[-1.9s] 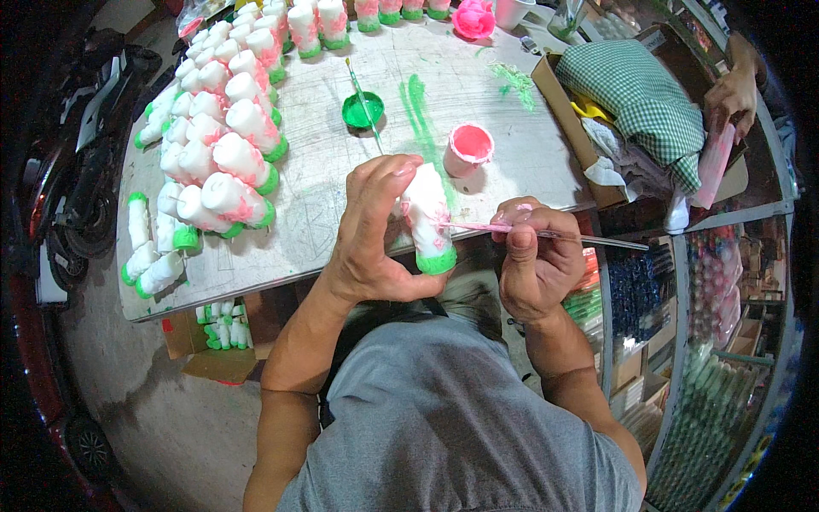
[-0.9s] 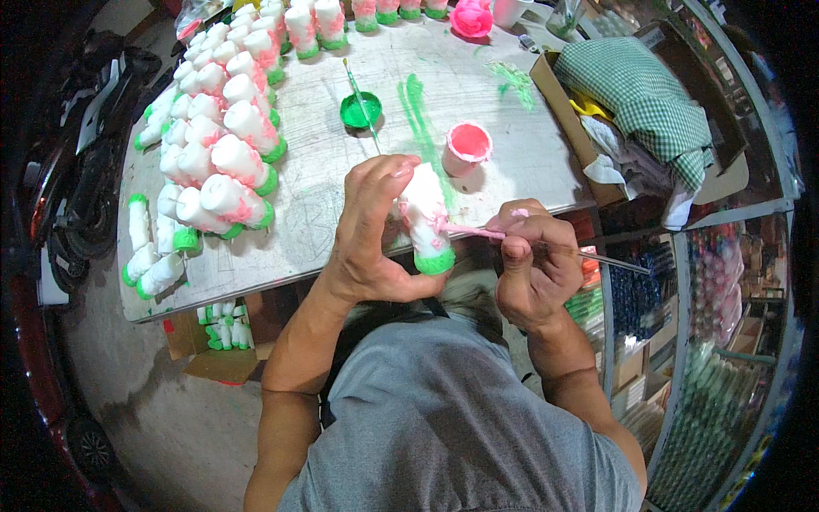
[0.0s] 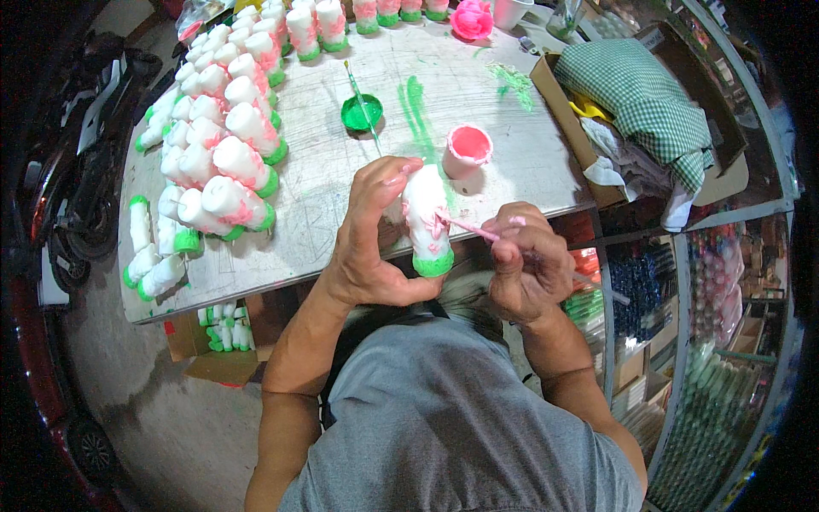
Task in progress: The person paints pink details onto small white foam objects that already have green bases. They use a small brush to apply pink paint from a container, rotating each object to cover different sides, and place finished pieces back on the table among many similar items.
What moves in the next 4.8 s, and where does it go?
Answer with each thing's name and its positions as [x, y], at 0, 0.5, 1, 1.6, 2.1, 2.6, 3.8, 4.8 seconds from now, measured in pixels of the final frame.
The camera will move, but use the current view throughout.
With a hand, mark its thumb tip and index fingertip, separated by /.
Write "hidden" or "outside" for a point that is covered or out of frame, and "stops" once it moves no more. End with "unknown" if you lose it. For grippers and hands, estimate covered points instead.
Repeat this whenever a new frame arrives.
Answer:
pink paintbrush: [531, 253] [535, 217] [540, 231] [537, 221] [535, 220] [547, 207] [513, 108] [537, 175]
left hand: [434, 258]/[405, 167] [435, 255]/[423, 183] [435, 254]/[418, 175] [439, 259]/[421, 178] [436, 262]/[411, 165] [434, 264]/[403, 173] [434, 255]/[402, 158] [439, 260]/[406, 166]
right hand: [497, 240]/[508, 231] [498, 210]/[506, 208] [507, 221]/[515, 219] [507, 212]/[512, 213] [514, 214]/[517, 213] [536, 197]/[534, 198] [484, 133]/[497, 126] [513, 173]/[510, 171]

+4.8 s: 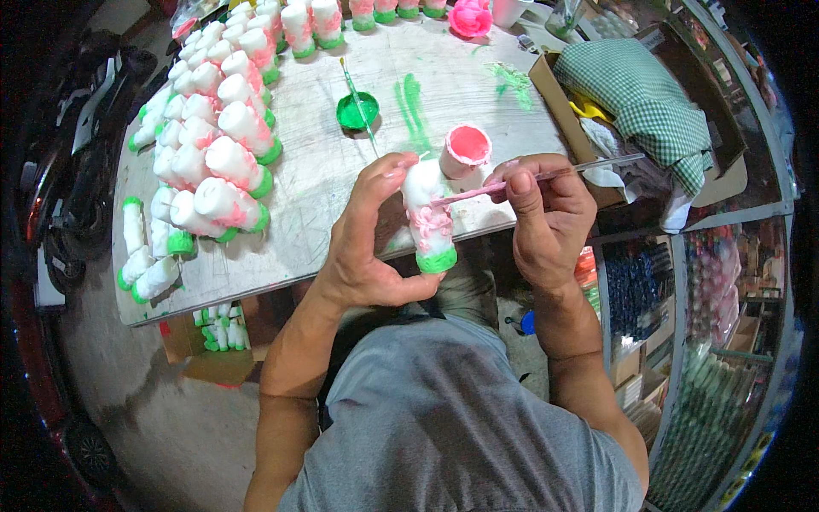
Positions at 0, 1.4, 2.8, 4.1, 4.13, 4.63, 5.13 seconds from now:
pink paintbrush: [537, 177] [537, 178] [523, 235] [544, 210] [545, 210] [545, 207] [535, 238]
right hand: [513, 175]/[509, 173] [518, 167]/[510, 168] [482, 219]/[498, 208] [518, 203]/[520, 197] [519, 199]/[520, 194] [508, 195]/[513, 189] [481, 213]/[493, 209]

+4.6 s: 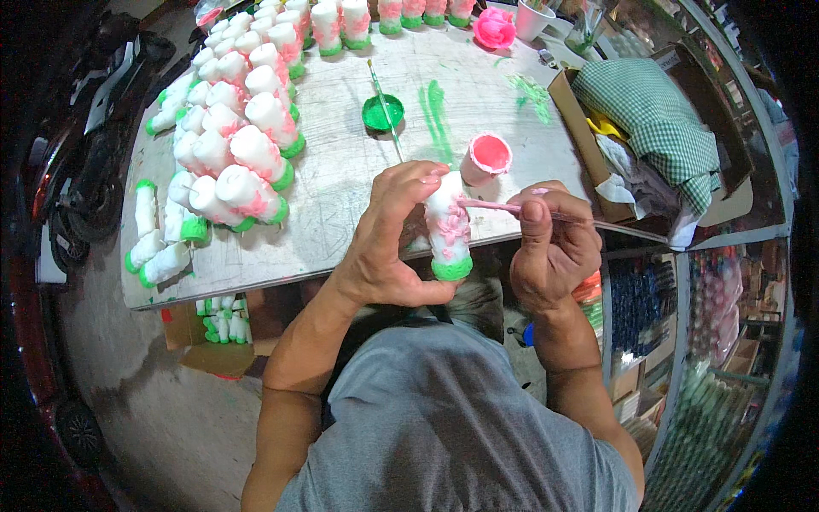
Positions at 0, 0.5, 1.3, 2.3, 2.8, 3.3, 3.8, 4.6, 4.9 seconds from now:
pink paintbrush: [561, 218] [551, 246] [537, 254] [564, 212] [564, 194] [560, 193] [534, 258] [562, 250] [556, 204]
left hand: [451, 270]/[440, 176] [451, 264]/[436, 177] [451, 267]/[438, 176] [447, 272]/[416, 170] stops
right hand: [527, 203]/[531, 199] [501, 220]/[513, 216] [498, 242]/[513, 233] [543, 201]/[543, 198] [549, 183]/[542, 184] [549, 185]/[538, 184] [494, 242]/[509, 230] [539, 246]/[547, 236] [553, 196]/[539, 197]

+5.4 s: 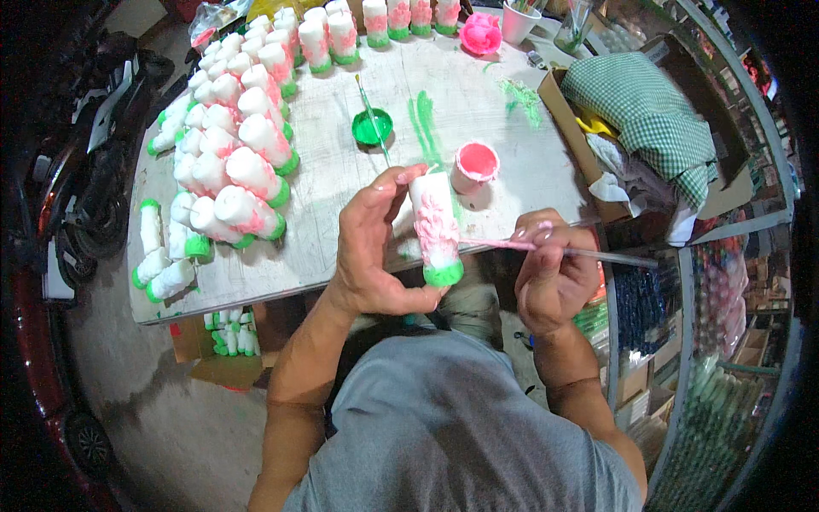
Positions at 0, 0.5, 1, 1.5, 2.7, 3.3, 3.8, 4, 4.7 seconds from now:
white foam piece with green base: [436, 229] [437, 230] [436, 232] [438, 230] [427, 247] [417, 252] [412, 239] [418, 245] [401, 59]
pink paintbrush: [557, 251] [560, 224] [546, 220] [559, 236] [531, 211] [458, 212] [484, 194] [474, 196] [425, 7]
left hand: [442, 283]/[394, 185] [444, 283]/[400, 189] [443, 289]/[396, 191] [445, 283]/[401, 186] [434, 315]/[368, 188] [416, 303]/[352, 180] [404, 274]/[393, 226] [402, 272]/[410, 247] [395, 229]/[384, 195]
right hand: [543, 247]/[540, 240] [560, 216]/[551, 215] [540, 210]/[531, 212] [536, 225]/[534, 223] [478, 313]/[506, 194] [448, 300]/[414, 213] [446, 237]/[452, 195] [438, 235]/[436, 201] [420, 18]/[407, 7]

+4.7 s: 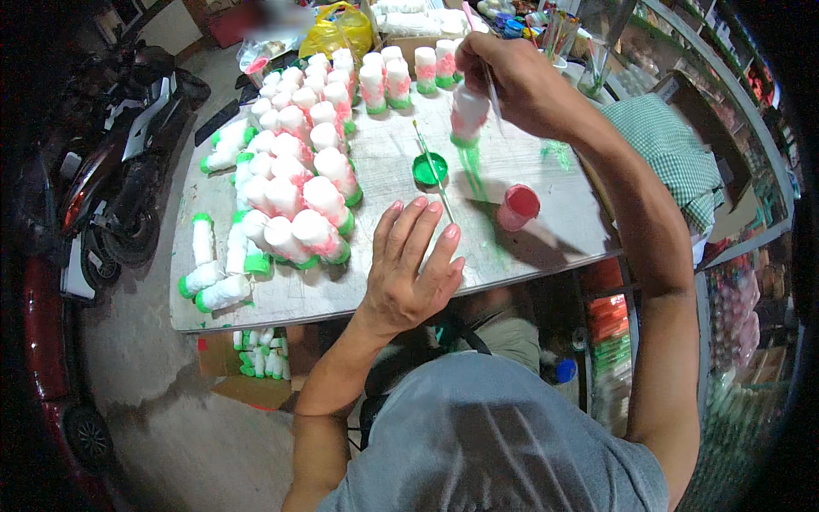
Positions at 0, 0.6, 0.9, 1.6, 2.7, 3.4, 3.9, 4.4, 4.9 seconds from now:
white foam piece with green base: [468, 113] [429, 74] [428, 78] stops
white foam piece with green base: [203, 239] [203, 239] [203, 239] [203, 239] [424, 284] [462, 256] [478, 262] [460, 280] [465, 290]
pink paintbrush: [484, 67] [442, 56] [440, 52] [458, 51] [559, 201] [608, 212] [567, 236] [523, 285] [510, 256]
left hand: [453, 259]/[454, 227] [458, 260]/[456, 227] [458, 262]/[457, 230] [225, 261]/[194, 233] [418, 314]/[429, 273] [463, 283]/[464, 239] [467, 303]/[469, 244] [450, 257]/[460, 233] [441, 257]/[464, 227]
right hand: [480, 76]/[469, 65] [432, 54]/[432, 40] [435, 59]/[433, 49] [443, 55]/[447, 47] [536, 198]/[546, 194] [605, 212]/[600, 205] [540, 278]/[544, 243] [483, 331]/[495, 282] [476, 336]/[486, 251]

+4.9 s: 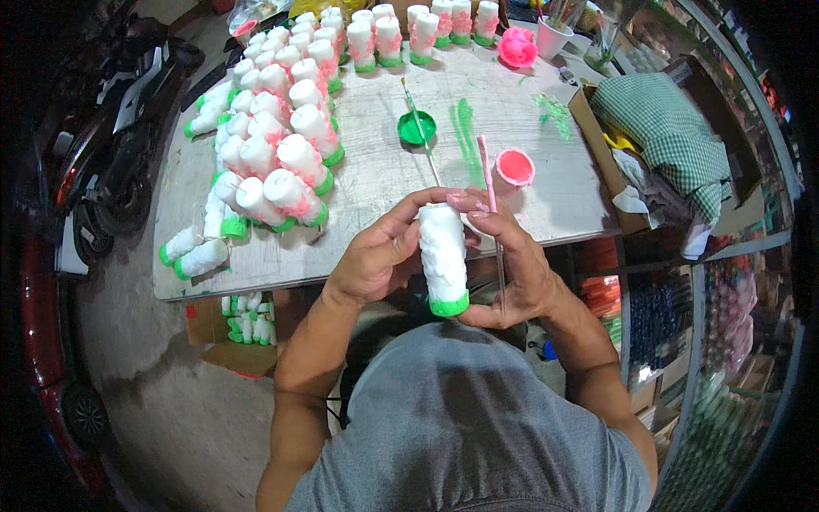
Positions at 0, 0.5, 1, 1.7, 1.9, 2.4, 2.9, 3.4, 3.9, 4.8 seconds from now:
pink paintbrush: [495, 224] [499, 222] [492, 211] [569, 257] [563, 252] [544, 251] [555, 247] [555, 247] [552, 285] [565, 245]
left hand: [419, 221]/[447, 190] [433, 273]/[465, 220] [457, 312]/[435, 182] [448, 294]/[420, 184] [454, 291]/[429, 186] [458, 288]/[424, 191] [460, 288]/[412, 186] [457, 297]/[408, 187] [455, 293]/[415, 196] [462, 294]/[428, 204]
right hand: [455, 310]/[467, 217] [462, 302]/[470, 211] [470, 293]/[462, 199] [569, 269]/[548, 234] [549, 258]/[545, 243] [521, 250]/[522, 242] [537, 241]/[535, 238] [546, 248]/[539, 241] [508, 264]/[517, 259] [544, 245]/[536, 238]

